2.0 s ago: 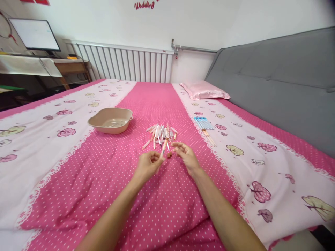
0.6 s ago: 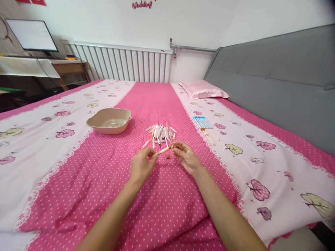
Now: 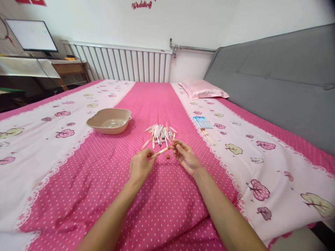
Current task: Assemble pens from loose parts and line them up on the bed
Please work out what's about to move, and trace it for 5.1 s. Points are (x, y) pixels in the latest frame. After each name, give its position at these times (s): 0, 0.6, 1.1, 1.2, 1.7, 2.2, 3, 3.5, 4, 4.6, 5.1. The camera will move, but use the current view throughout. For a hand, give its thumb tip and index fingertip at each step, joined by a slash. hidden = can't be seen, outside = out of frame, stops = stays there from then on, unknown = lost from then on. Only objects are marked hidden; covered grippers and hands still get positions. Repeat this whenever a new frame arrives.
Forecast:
peach and pink pen: (161, 151) (161, 151) (161, 153) (161, 153) (162, 153) (162, 152) (167, 155) (170, 160) (170, 161) (152, 148) (153, 149)
small brown pen topper: (173, 146) (172, 146) (171, 148) (171, 148) (172, 146) (172, 145) (172, 141) (176, 145) (175, 145) (144, 131) (145, 132)
left hand: (154, 156)/(154, 157) (153, 156)/(152, 156) (153, 156)/(152, 157) (154, 157)/(152, 158) (155, 159)/(153, 159) (156, 159)/(154, 159) (168, 163)/(169, 168) (171, 168)/(170, 170) (173, 168)/(170, 170) (158, 151)/(156, 151) (159, 151)/(157, 152)
right hand: (176, 146)/(174, 141) (173, 149)/(171, 143) (171, 150)/(168, 144) (171, 150)/(168, 144) (172, 149)/(169, 141) (167, 153)/(167, 149) (168, 152)/(166, 151) (178, 144)/(174, 145) (177, 144)/(173, 145) (159, 162)/(162, 156) (156, 164)/(159, 160)

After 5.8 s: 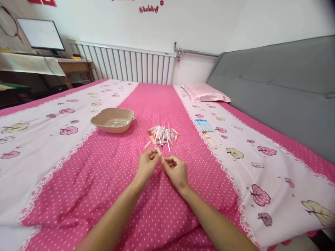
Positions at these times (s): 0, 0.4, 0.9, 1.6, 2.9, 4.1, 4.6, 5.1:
peach and pink pen: (158, 149) (175, 138) (205, 135) (216, 139) (213, 139) stops
small brown pen topper: (150, 132) (169, 121) (201, 119) (212, 128) (207, 130) stops
left hand: (164, 154)/(162, 153) (164, 155)/(161, 152) (165, 164)/(163, 162) (163, 165)/(162, 164) (163, 165)/(163, 164) (163, 166)/(162, 165) (161, 167)/(160, 165) (155, 169)/(154, 167)
right hand: (162, 160)/(163, 161) (178, 148)/(178, 148) (204, 141)/(205, 142) (221, 146)/(221, 146) (216, 143)/(218, 144) (216, 143)/(216, 144) (217, 140)/(218, 139) (179, 137)/(178, 135)

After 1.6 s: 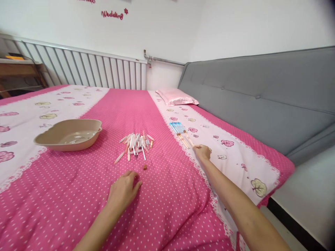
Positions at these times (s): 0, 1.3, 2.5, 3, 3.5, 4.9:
pink lower pen barrel: (129, 155) (129, 155) (129, 155) (129, 155) (129, 155) (127, 170)
left hand: (138, 180)/(137, 179) (138, 181)/(138, 179) (138, 182)/(138, 180) (135, 183)/(135, 181) (129, 188)/(128, 185) (118, 174)/(121, 171)
right hand: (194, 148)/(194, 147) (190, 145)/(192, 146) (190, 146)/(190, 146) (190, 142)/(191, 141) (154, 146)/(153, 144) (134, 158)/(136, 152)

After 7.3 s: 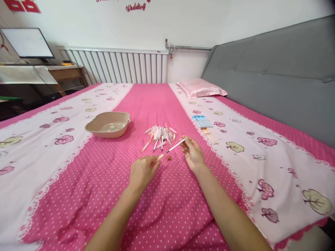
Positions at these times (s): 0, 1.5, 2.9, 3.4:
white pen refill: (176, 145) (162, 153) (158, 151) (157, 151)
peach upper pen barrel: (174, 137) (174, 137) (175, 138) (174, 151)
left hand: (159, 161)/(157, 164) (157, 160)/(154, 165) (154, 158)/(150, 166) (153, 159)/(149, 167)
right hand: (185, 137)/(184, 138) (165, 152)/(161, 146) (171, 147)/(175, 140) (174, 158)/(175, 155)

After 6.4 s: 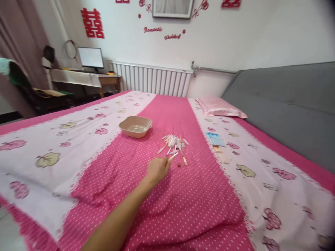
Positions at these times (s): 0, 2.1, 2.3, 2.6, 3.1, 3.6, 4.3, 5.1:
pink lower pen barrel: (170, 159) (167, 155) (167, 154) (167, 154) (166, 153) (167, 154) (171, 158) (173, 160)
white pen refill: (174, 155) (172, 151) (171, 151) (171, 150) (170, 149) (170, 149) (176, 154) (178, 157)
peach upper pen barrel: (185, 160) (185, 160) (185, 160) (185, 160) (185, 160) (186, 157) (191, 153) (190, 152)
left hand: (171, 160)/(167, 165) (168, 156)/(164, 162) (168, 156)/(164, 161) (167, 156)/(163, 161) (167, 155)/(162, 160) (168, 156)/(164, 160) (172, 159)/(167, 165) (174, 161)/(169, 167)

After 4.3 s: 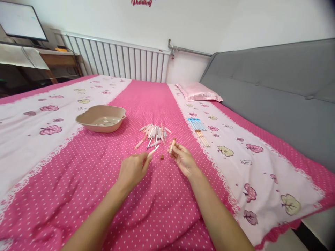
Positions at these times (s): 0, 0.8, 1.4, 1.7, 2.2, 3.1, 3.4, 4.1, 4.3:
pink lower pen barrel: (150, 155) (153, 157) (154, 159) (154, 159) (154, 158) (154, 159) (153, 159) (154, 167) (154, 167)
peach upper pen barrel: (172, 146) (171, 145) (169, 146) (168, 146) (166, 148) (162, 150) stops
left hand: (150, 157)/(146, 164) (153, 159)/(148, 167) (155, 160)/(149, 167) (155, 160)/(149, 167) (155, 160)/(149, 167) (154, 159)/(149, 166) (155, 160)/(151, 167) (162, 162)/(158, 176) (162, 163)/(156, 176)
right hand: (171, 146)/(171, 145) (170, 145)/(174, 138) (168, 146)/(172, 138) (167, 147)/(171, 139) (165, 149)/(169, 140) (161, 151)/(164, 142) (159, 153)/(161, 144) (159, 154)/(158, 146) (160, 155)/(158, 146)

